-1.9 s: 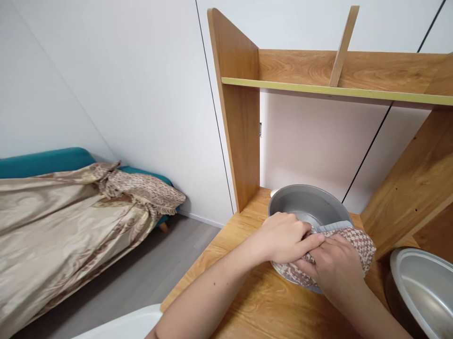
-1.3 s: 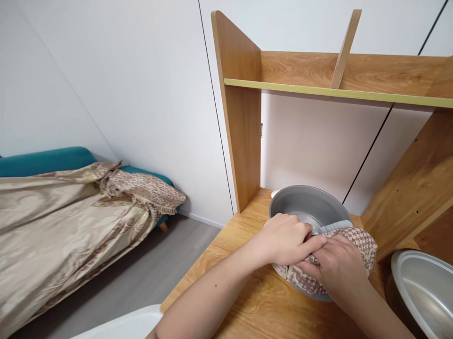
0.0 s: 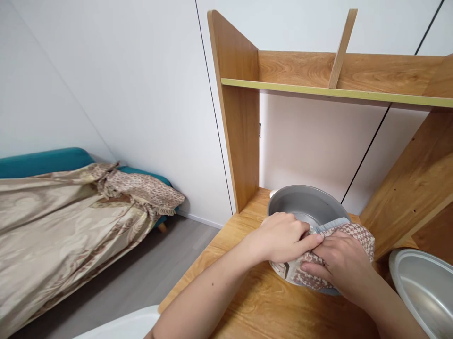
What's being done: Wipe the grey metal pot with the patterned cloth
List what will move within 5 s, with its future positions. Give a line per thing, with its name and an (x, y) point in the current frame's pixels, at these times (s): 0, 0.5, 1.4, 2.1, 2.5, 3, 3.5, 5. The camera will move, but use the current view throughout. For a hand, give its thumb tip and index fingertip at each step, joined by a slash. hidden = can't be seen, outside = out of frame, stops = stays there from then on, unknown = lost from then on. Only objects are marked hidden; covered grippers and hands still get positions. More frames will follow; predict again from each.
right hand: (300, 259)/(312, 257) (294, 252)/(308, 258) (298, 259)/(312, 256) (298, 260)/(311, 256) (297, 251)/(308, 256) (302, 262)/(316, 258) (296, 253)/(307, 257) (303, 266)/(317, 259)

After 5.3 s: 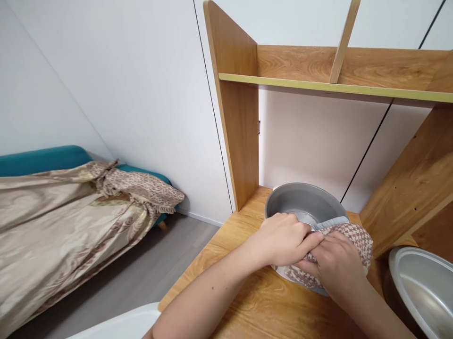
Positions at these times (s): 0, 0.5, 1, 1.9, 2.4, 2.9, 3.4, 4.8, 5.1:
right hand: (294, 250)/(310, 258) (299, 258)/(313, 255) (303, 262)/(318, 259) (296, 255)/(310, 257) (306, 262)/(318, 257) (308, 265)/(321, 260) (295, 255)/(311, 258) (304, 258)/(313, 257) (306, 259)/(315, 258)

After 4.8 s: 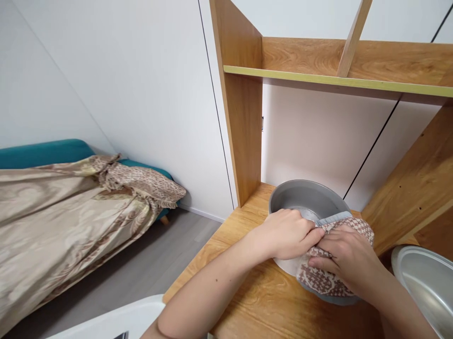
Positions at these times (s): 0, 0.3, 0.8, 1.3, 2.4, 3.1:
brown and white patterned cloth: (335, 256) (336, 257) (330, 263) (336, 265) stops
right hand: (307, 255)/(316, 254) (309, 256)/(319, 255) (300, 243)/(312, 257) (309, 259)/(326, 265) (304, 256)/(320, 263) (308, 259)/(326, 266)

